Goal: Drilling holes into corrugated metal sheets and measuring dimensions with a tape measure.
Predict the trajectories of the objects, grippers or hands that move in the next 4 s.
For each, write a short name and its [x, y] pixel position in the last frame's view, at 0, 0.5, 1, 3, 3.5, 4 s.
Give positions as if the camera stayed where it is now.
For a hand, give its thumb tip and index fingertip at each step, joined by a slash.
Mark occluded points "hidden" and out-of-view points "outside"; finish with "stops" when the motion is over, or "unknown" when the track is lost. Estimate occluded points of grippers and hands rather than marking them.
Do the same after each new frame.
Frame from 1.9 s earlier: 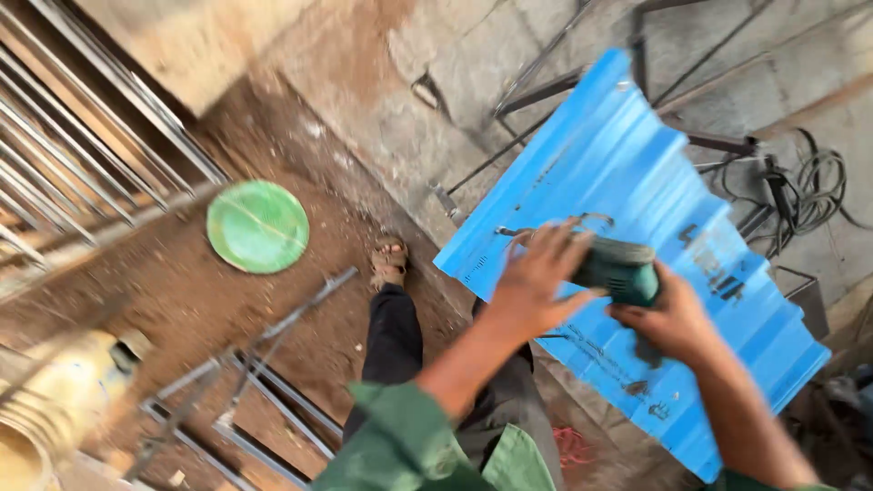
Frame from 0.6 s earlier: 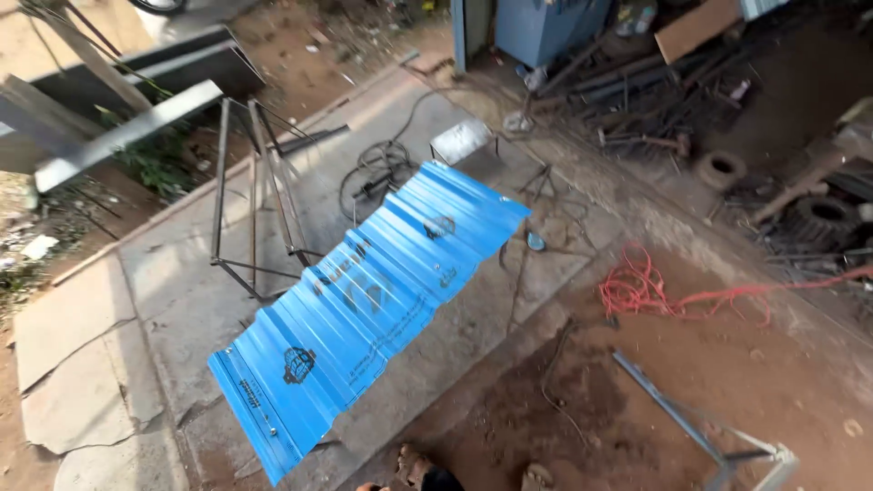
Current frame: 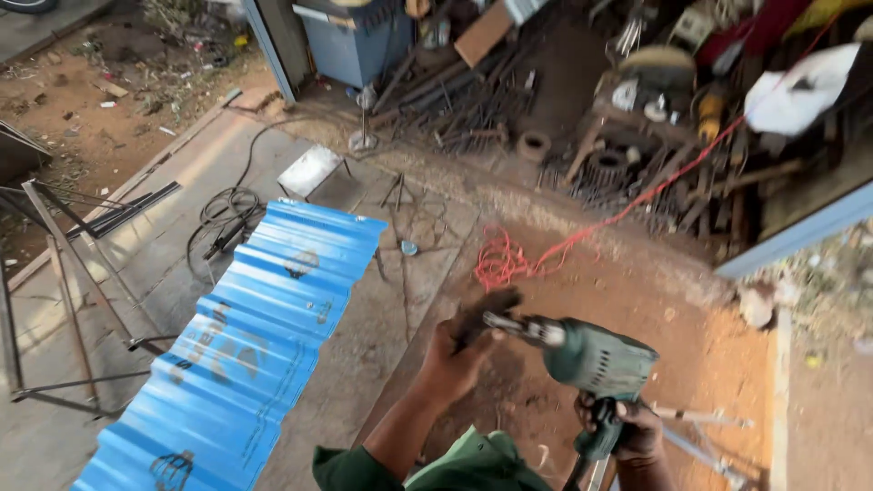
green electric drill: [593, 361] [524, 386] [491, 370] hidden [654, 415] hidden
left hand: [497, 334]/[503, 306] [493, 361]/[508, 348] [456, 330]/[469, 318] [434, 355]/[430, 355] [490, 272]/[485, 273] [662, 198]/[652, 199]
right hand: [614, 407]/[590, 386] [545, 407]/[517, 393] [520, 403]/[493, 379] unknown

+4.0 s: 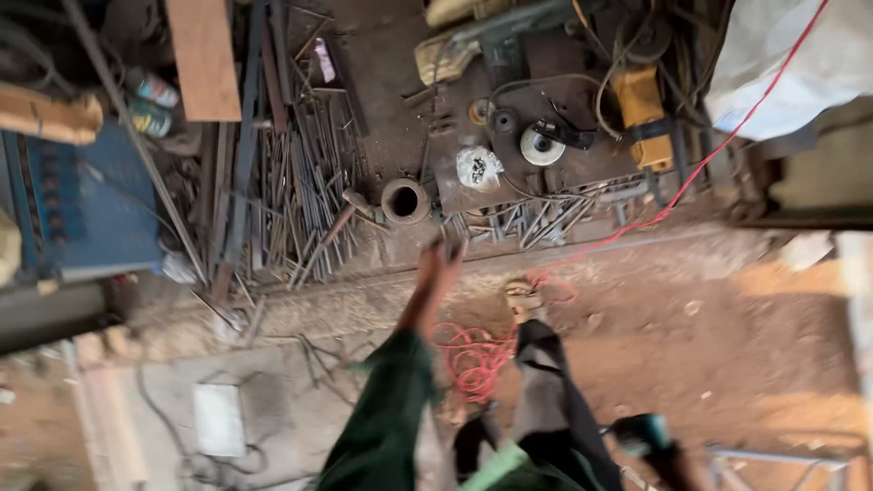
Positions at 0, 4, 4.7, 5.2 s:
left hand: [464, 247]/[453, 245] [417, 490]/[419, 482] outside outside

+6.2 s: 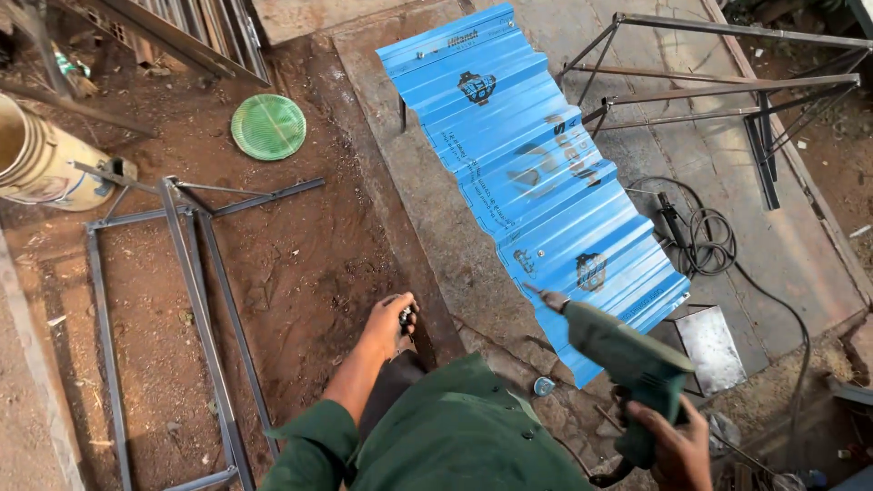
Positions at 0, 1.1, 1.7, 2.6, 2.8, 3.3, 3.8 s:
green electric drill: [628, 357] [572, 195] [569, 196] [558, 214] [577, 202] [569, 212] [560, 212]
left hand: [409, 297]/[412, 304] [496, 183]/[487, 187] [500, 187]/[491, 190] stops
right hand: [637, 408]/[639, 386] [572, 208]/[583, 202] [568, 210]/[580, 205] [558, 229]/[576, 218] [570, 216]/[589, 204] [566, 229]/[588, 212] [558, 231]/[581, 216]

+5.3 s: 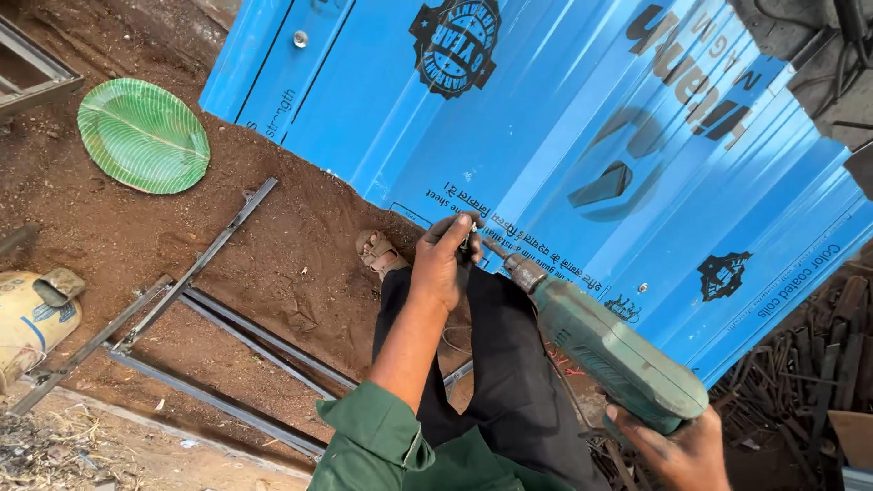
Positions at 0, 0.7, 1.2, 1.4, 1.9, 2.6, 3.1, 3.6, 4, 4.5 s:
green electric drill: [614, 352] [620, 347] [600, 310] [597, 293] [597, 269] [603, 234] [647, 253] [702, 298] [674, 297] [640, 300]
silver roofing screw: [475, 229] [499, 222] [496, 201] [496, 191] [486, 180] [470, 197] [466, 183] [462, 170] [464, 174] [468, 177]
left hand: [465, 221]/[472, 218] [482, 214]/[494, 218] [483, 202]/[504, 200] [483, 196]/[502, 191] [473, 197]/[495, 189] [624, 268]/[598, 237] [509, 188]/[507, 179] [466, 172]/[477, 169] [468, 174]/[478, 166] [471, 181]/[492, 174]
right hand: [619, 411]/[640, 371] [604, 405]/[616, 365] [598, 370]/[640, 303] [596, 349]/[636, 281] [599, 330]/[636, 256] [619, 302]/[649, 255] [636, 312]/[676, 261] [702, 364]/[707, 305] [668, 361]/[673, 304] [642, 360]/[638, 312]

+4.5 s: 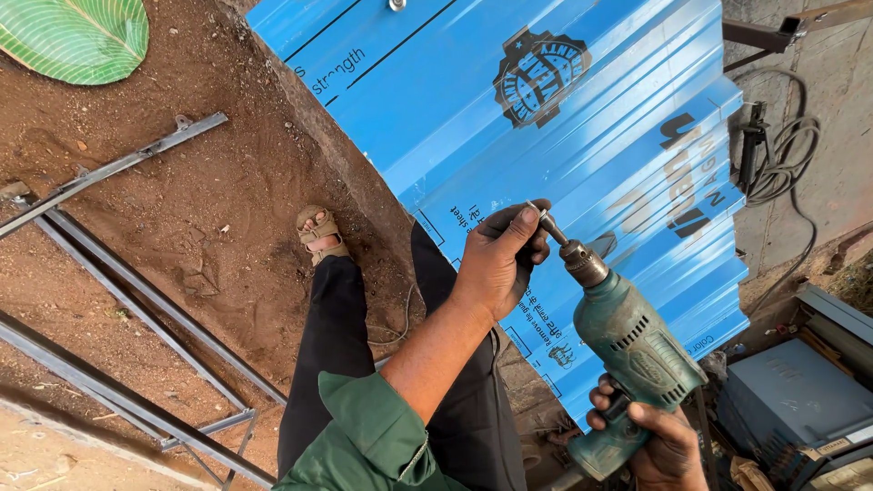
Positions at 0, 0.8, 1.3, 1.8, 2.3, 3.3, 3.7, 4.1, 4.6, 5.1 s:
green electric drill: [634, 348] [624, 336] [645, 316] [614, 270] [601, 272] [606, 273] [603, 278] [606, 278] stops
silver roofing screw: [536, 210] [513, 226] [514, 219] [518, 218] [507, 222] [516, 218] stops
left hand: [528, 213]/[543, 209] [505, 231]/[524, 224] [615, 314]/[625, 294] [716, 326]/[670, 276] [699, 334]/[648, 287] [698, 343]/[652, 292] [694, 342]/[649, 294] [695, 341]/[651, 291] [696, 338]/[649, 291] [704, 345]/[654, 295]
right hand: [638, 404]/[625, 357] [621, 390]/[652, 330] [632, 366]/[656, 316] [621, 338]/[642, 303] [633, 343]/[657, 296] [646, 349]/[680, 275] [646, 346]/[675, 274] [650, 347]/[677, 271] [644, 350]/[676, 273] [652, 351]/[682, 272]

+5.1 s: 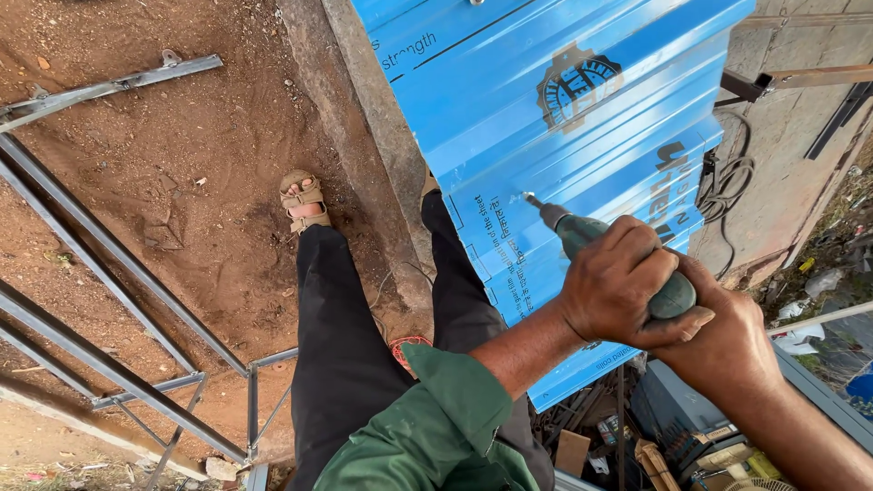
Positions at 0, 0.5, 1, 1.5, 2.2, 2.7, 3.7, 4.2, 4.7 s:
green electric drill: [614, 259] [613, 261] [614, 262] [614, 263] [612, 264] [612, 260] [695, 156] [789, 170] outside
silver roofing screw: [527, 196] [529, 199] [528, 201] [528, 198] [531, 202] [532, 197] [544, 137] [544, 137] hidden
left hand: [709, 323]/[662, 273] [709, 325]/[664, 273] [708, 326]/[667, 271] [708, 326]/[666, 270] [699, 329]/[663, 269] [703, 323]/[663, 264] [756, 152]/[702, 121] [857, 148]/[804, 106] outside
right hand: [645, 329]/[679, 254] [646, 333]/[676, 254] [643, 332]/[671, 256] [644, 330]/[670, 256] [645, 329]/[663, 253] [644, 321]/[660, 249] [701, 194]/[707, 116] [727, 243]/[743, 129] [754, 141]/[777, 94]

